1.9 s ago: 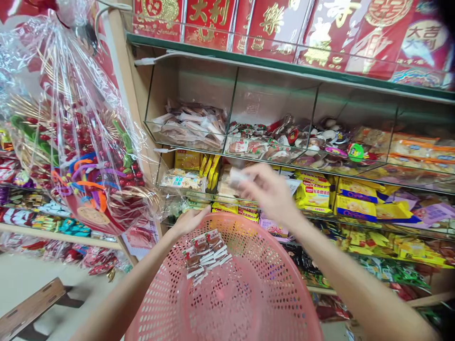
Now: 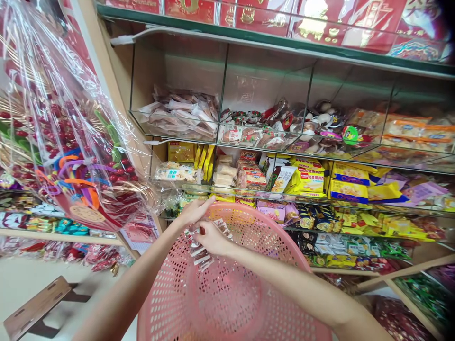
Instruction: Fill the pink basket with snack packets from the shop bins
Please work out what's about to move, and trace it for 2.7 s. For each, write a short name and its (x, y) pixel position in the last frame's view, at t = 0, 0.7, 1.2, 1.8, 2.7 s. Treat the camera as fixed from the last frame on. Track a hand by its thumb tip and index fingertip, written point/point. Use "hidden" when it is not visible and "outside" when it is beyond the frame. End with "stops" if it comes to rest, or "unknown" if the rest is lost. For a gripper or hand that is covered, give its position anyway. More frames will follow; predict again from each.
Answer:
pile of brown-and-white snack packets: (205, 251) (208, 245) (214, 238) (212, 239) (212, 242)
right hand: (195, 236)/(190, 233) (194, 242)/(192, 239) (193, 260)/(192, 260) (197, 258)/(196, 252) (195, 252)/(184, 246)

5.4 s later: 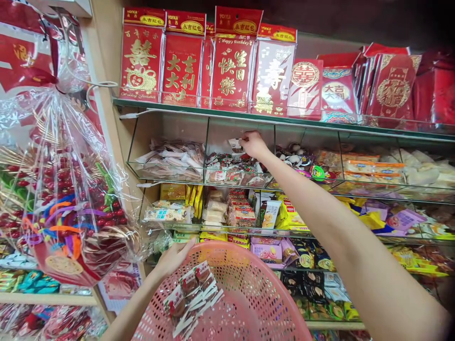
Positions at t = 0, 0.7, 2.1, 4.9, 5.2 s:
pink plastic basket: hidden (229, 324) (220, 334) hidden outside
pile of brown-and-white snack packets: hidden (203, 293) (200, 298) (193, 323) (199, 301)
small brown-and-white snack packet: (235, 145) (235, 228) (207, 260) hidden hidden
right hand: (241, 141)/(240, 142) (240, 231)/(239, 218) (204, 269)/(204, 257) (188, 280)/(189, 279) (186, 337)/(184, 332)

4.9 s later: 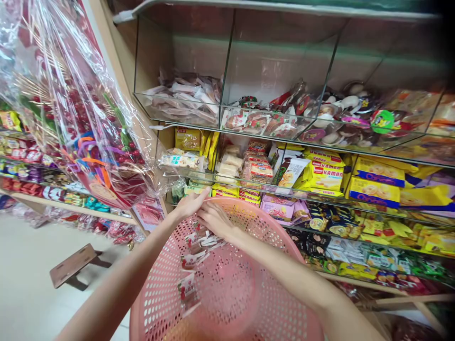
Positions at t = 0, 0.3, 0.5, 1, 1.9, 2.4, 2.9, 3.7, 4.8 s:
pink plastic basket: hidden (225, 277) (224, 276) (222, 278) (219, 277) (221, 279) (219, 278) (217, 277) (171, 291)
pile of brown-and-white snack packets: (199, 246) (205, 233) (204, 238) (202, 238) (204, 235) (204, 235) (202, 230) (197, 229) (141, 271)
small brown-and-white snack packet: hidden (187, 292) (184, 299) (185, 317) (178, 276) (177, 267) (178, 248) hidden hidden
right hand: (197, 217)/(198, 217) (192, 253)/(192, 250) (187, 316)/(188, 293) (185, 333)/(186, 304) (179, 284)/(172, 279) (178, 274)/(176, 271) (177, 260)/(176, 247) (177, 257)/(168, 238) (144, 305)/(154, 278)

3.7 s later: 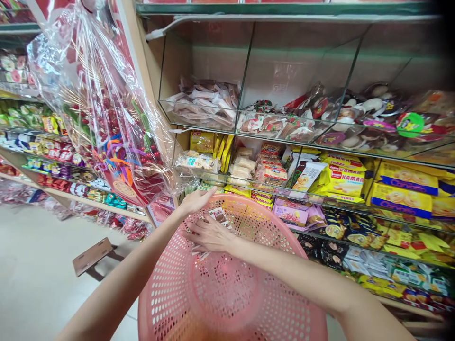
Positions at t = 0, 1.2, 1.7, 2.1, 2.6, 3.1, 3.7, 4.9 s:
pink plastic basket: (230, 275) (185, 285) (149, 274) (125, 279) (92, 286) (40, 285) outside outside
pile of brown-and-white snack packets: (210, 227) (158, 263) (118, 271) (93, 280) (57, 294) outside outside outside
small brown-and-white snack packet: hidden hidden (135, 290) (106, 283) (95, 287) (29, 268) hidden hidden
left hand: (216, 187)/(211, 196) (152, 223)/(154, 229) (107, 235)/(109, 244) unknown
right hand: (192, 252)/(184, 234) (161, 295)/(169, 271) (138, 303)/(146, 286) (107, 299)/(115, 276) (95, 302)/(100, 282) (37, 273)/(37, 262) outside outside

